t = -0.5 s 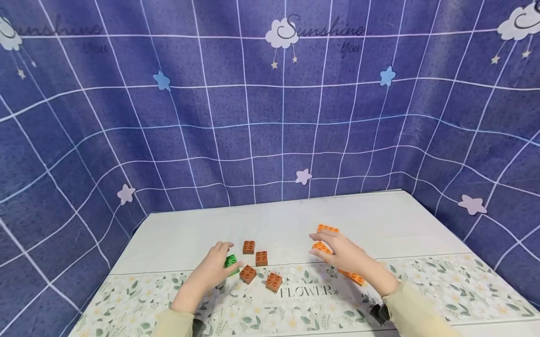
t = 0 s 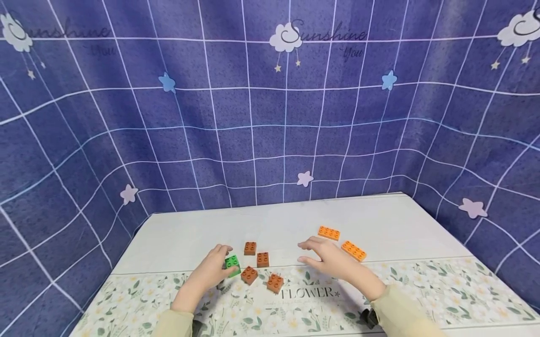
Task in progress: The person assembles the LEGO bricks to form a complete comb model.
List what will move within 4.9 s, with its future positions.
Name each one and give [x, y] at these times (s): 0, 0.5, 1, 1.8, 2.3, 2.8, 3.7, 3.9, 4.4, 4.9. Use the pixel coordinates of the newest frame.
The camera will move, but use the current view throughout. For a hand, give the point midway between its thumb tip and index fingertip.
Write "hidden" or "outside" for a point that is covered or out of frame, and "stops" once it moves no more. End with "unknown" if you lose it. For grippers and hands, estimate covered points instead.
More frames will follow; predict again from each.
green square brick: [232, 265] [232, 265] [233, 264] [233, 265] [233, 265] [233, 265] [231, 263] [231, 262] [237, 255] [246, 256]
brown square brick: [275, 283] [275, 283] [275, 283] [274, 281] [275, 283] [275, 283] [276, 283] [276, 283] [281, 274] [290, 269]
left hand: [230, 259] [228, 260] [228, 264] [228, 267] [228, 268] [228, 268] [227, 266] [227, 264] [233, 257] [242, 256]
right hand: [292, 252] [282, 261] [272, 271] [265, 282] [265, 285] [264, 285] [265, 285] [266, 285] [270, 276] [280, 269]

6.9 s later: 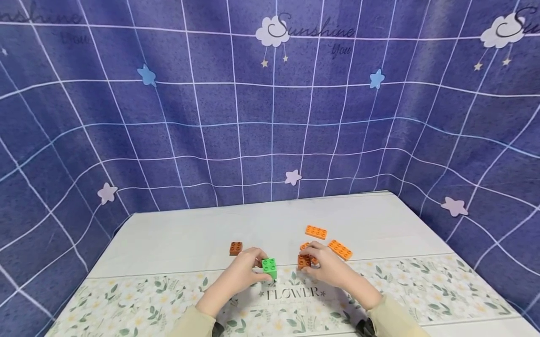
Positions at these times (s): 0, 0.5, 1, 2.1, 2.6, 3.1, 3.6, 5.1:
green square brick: [269, 269] [272, 272] [273, 277] [274, 278] [274, 280] [276, 283] stops
brown square brick: [305, 262] [302, 261] [298, 261] [286, 265] [279, 268] [275, 270] stops
left hand: [265, 270] [268, 275] [270, 280] stops
right hand: [295, 261] [293, 261] [290, 261] [277, 264] [270, 268] [266, 271] stops

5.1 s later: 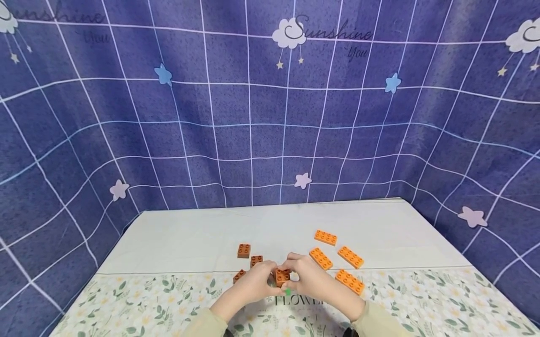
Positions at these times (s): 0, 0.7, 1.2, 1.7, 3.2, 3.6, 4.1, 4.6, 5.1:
right hand: [273, 280] [275, 279] [283, 277] [296, 271] [323, 266] [330, 268] [334, 271] [337, 280] [338, 282]

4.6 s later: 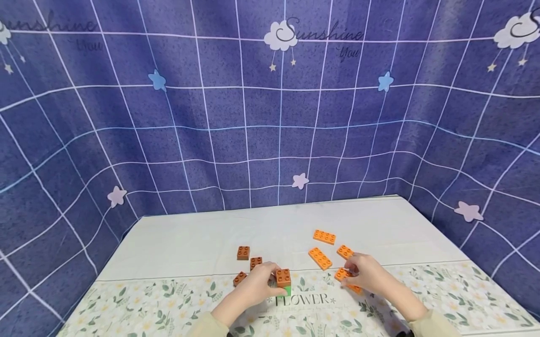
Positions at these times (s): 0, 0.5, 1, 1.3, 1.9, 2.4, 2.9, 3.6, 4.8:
flat orange rectangular brick: [348, 281] [348, 280] [348, 279] [347, 277] [343, 267] [340, 263] [333, 260] [321, 261] [311, 262]
right hand: [336, 279] [337, 281] [337, 280] [335, 279] [332, 268] [328, 264] [322, 261] [310, 261] [301, 262]

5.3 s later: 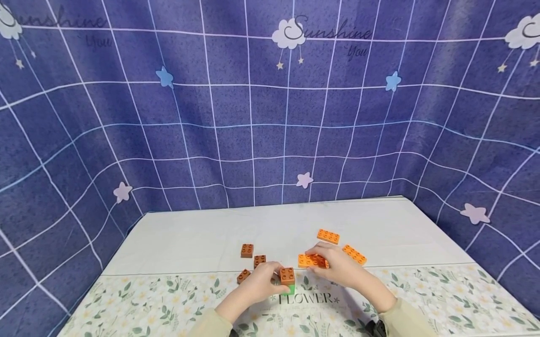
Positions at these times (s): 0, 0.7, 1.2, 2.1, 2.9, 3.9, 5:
flat orange rectangular brick: [312, 261] [306, 263] [300, 266] [295, 271] stops
right hand: [301, 261] [295, 263] [290, 266] [283, 271] [283, 272] stops

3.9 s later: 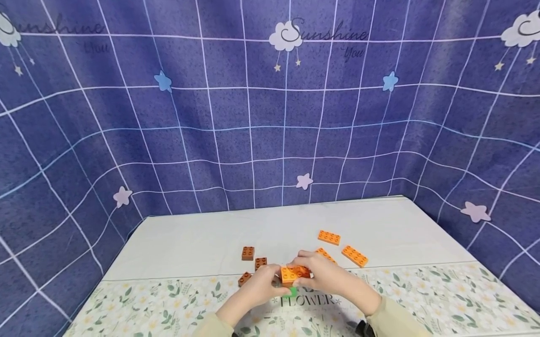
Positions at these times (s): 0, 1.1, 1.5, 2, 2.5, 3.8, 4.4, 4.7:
left hand: [286, 286] [286, 287] [286, 286] [286, 285] [278, 279] [249, 275] [246, 281] [245, 281]

